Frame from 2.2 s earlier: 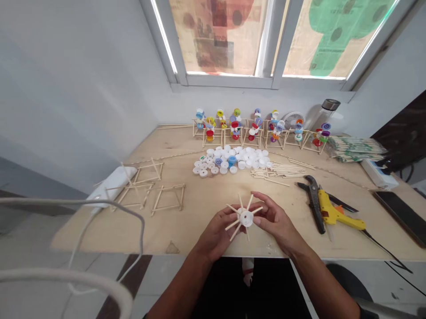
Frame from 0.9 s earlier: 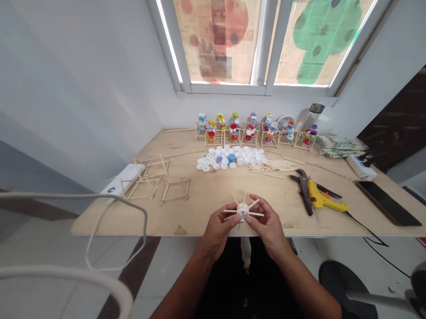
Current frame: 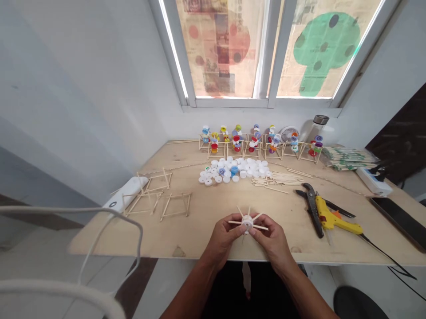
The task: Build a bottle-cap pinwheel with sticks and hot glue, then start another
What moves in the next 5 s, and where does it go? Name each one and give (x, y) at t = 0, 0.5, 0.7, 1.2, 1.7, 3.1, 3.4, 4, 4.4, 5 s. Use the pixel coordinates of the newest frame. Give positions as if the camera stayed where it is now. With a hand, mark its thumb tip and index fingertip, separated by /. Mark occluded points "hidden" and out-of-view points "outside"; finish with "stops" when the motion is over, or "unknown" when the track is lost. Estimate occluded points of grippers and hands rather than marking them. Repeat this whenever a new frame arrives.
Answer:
stick-spoked wheel with white cap hub: (247, 222) (244, 184) (242, 180) (242, 179) (242, 182) (242, 181) (243, 182) (237, 179) (217, 169) (210, 168)
left hand: (248, 227)/(251, 218) (245, 187)/(247, 182) (244, 182)/(246, 178) (242, 182)/(245, 178) (243, 182)/(244, 181) (243, 183)/(242, 180) (243, 184)/(243, 180) (238, 180)/(237, 177) (218, 169)/(215, 168) (211, 167)/(207, 167)
right hand: (248, 229)/(248, 222) (245, 187)/(247, 185) (244, 183)/(245, 180) (243, 182)/(244, 181) (243, 184)/(245, 182) (247, 182)/(246, 180) (249, 181)/(248, 182) (258, 175)/(259, 179) (265, 173)/(266, 177) (248, 186)/(245, 181)

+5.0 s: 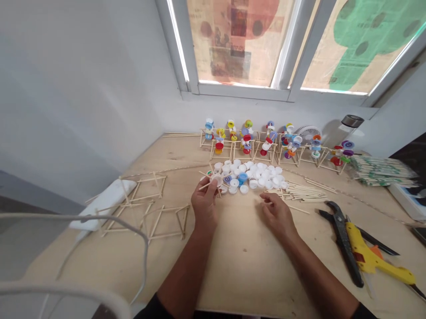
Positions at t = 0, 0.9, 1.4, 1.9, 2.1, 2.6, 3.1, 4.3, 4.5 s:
stick-spoked wheel with white cap hub: (216, 181) (231, 186) (247, 195) (254, 199) (253, 200) (244, 191) (244, 194) (246, 197) (247, 198)
yellow hot glue gun: (366, 256) (366, 256) (366, 256) (366, 256) (366, 256) (366, 256) (366, 256) (366, 256) (358, 244)
plain white bottle cap: hidden (255, 193) (260, 210) stops
left hand: (218, 180)/(213, 178) (232, 186)/(227, 180) (248, 199)/(246, 189) (254, 206)/(253, 193) (251, 204)/(250, 194) (243, 194)/(239, 187) (243, 194)/(241, 188) (246, 196)/(243, 190) (247, 197)/(244, 191)
right hand: (263, 205)/(259, 196) (257, 196)/(254, 192) (267, 204)/(264, 196) (256, 204)/(255, 198) (259, 204)/(257, 199) (279, 202)/(275, 200) (290, 206)/(288, 206) (304, 214)/(299, 215) (356, 235)/(350, 230)

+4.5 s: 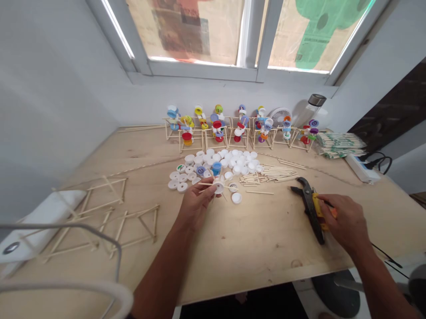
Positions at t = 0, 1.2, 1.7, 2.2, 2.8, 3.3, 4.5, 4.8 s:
yellow hot glue gun: (322, 211) hidden (262, 207) (261, 206) (260, 204) (259, 204) (260, 203) (258, 206)
left hand: (217, 187)/(215, 181) (219, 191)/(215, 182) (222, 192)/(216, 181) stops

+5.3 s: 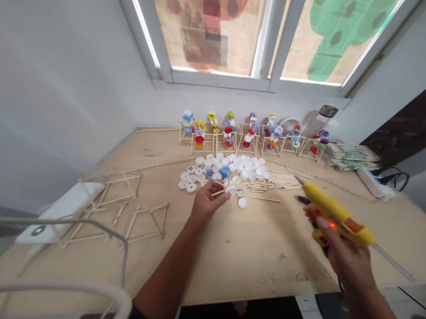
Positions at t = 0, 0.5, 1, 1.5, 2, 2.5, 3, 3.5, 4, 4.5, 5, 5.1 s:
stick-spoked wheel with white cap hub: (231, 191) (231, 191) (229, 189) (227, 189) (226, 190) (227, 189) (229, 189) (230, 191) (230, 191) (231, 193) (235, 198) (236, 200)
yellow hot glue gun: (336, 215) (341, 220) (336, 218) (336, 227) stops
plain white bottle cap: (242, 203) (242, 203) (242, 203) (242, 203) (242, 203) (262, 186) (249, 188) (246, 191) (246, 193) (245, 194) (247, 206) (247, 211)
left hand: (231, 194)/(224, 187) (231, 194)/(223, 188) (230, 194)/(223, 186) (228, 193)/(221, 187) (227, 194)/(222, 187) (227, 194)/(222, 189) (230, 194)/(226, 188) (230, 195)/(227, 187) (231, 196)/(228, 188) (231, 196)/(228, 189) (236, 204)/(236, 194) (238, 206)/(239, 196)
right hand: (315, 218)/(310, 210) (347, 228)/(341, 217) (343, 230)/(338, 217) (297, 217)/(294, 204) (241, 208)/(246, 203) (259, 191)/(258, 184) (249, 192)/(246, 185) (246, 196)/(243, 188) (245, 198)/(243, 191) (245, 199)/(243, 193) (246, 201)/(243, 194) (243, 204)/(241, 197)

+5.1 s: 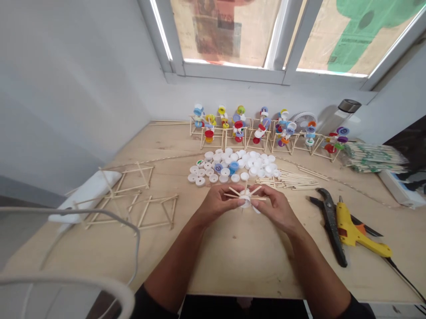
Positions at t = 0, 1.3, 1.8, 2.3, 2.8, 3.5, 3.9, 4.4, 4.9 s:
stick-spoked wheel with white cap hub: (245, 197) (223, 177) (227, 180) (238, 188) (239, 189) (242, 190) (237, 188) (240, 189) (241, 191)
yellow hot glue gun: (353, 233) (353, 233) (353, 233) (353, 233) (353, 233) (353, 233) (353, 233) (353, 233) (347, 225)
plain white bottle cap: (256, 208) (242, 177) (243, 183) (251, 196) (250, 200) (253, 202) (249, 197) (252, 198) (254, 199)
white bottle cap with gray print: hidden (248, 188) (257, 188) (269, 184) (260, 189) (259, 191) (269, 197) (270, 210) (270, 210)
left hand: (247, 203)/(247, 192) (224, 179)/(220, 177) (228, 182)/(226, 180) (239, 192)/(236, 188) (241, 194)/(239, 189) (243, 195)/(240, 190) (237, 190)/(233, 187) (240, 192)/(236, 190) (240, 194)/(236, 190)
right hand: (252, 201)/(250, 194) (247, 191)/(249, 187) (256, 192)/(253, 189) (271, 186)/(265, 180) (259, 192)/(260, 180) (256, 197)/(255, 180) (266, 202)/(265, 187) (299, 220)/(292, 204) (361, 245)/(352, 225)

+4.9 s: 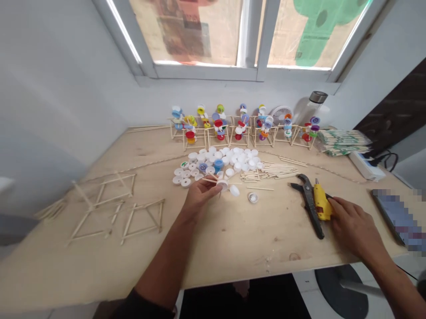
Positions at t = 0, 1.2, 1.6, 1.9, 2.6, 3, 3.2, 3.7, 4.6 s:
yellow hot glue gun: (322, 203) (265, 203) (266, 203) (265, 203) (259, 202) (259, 202) (259, 202) (260, 202) (262, 210)
right hand: (335, 218)/(327, 202) (259, 211)/(262, 215) (259, 210)/(264, 216) (259, 210)/(261, 215) (255, 209)/(255, 211) (255, 209)/(257, 213) (255, 208)/(257, 213) (255, 208)/(259, 213) (258, 214)/(258, 213)

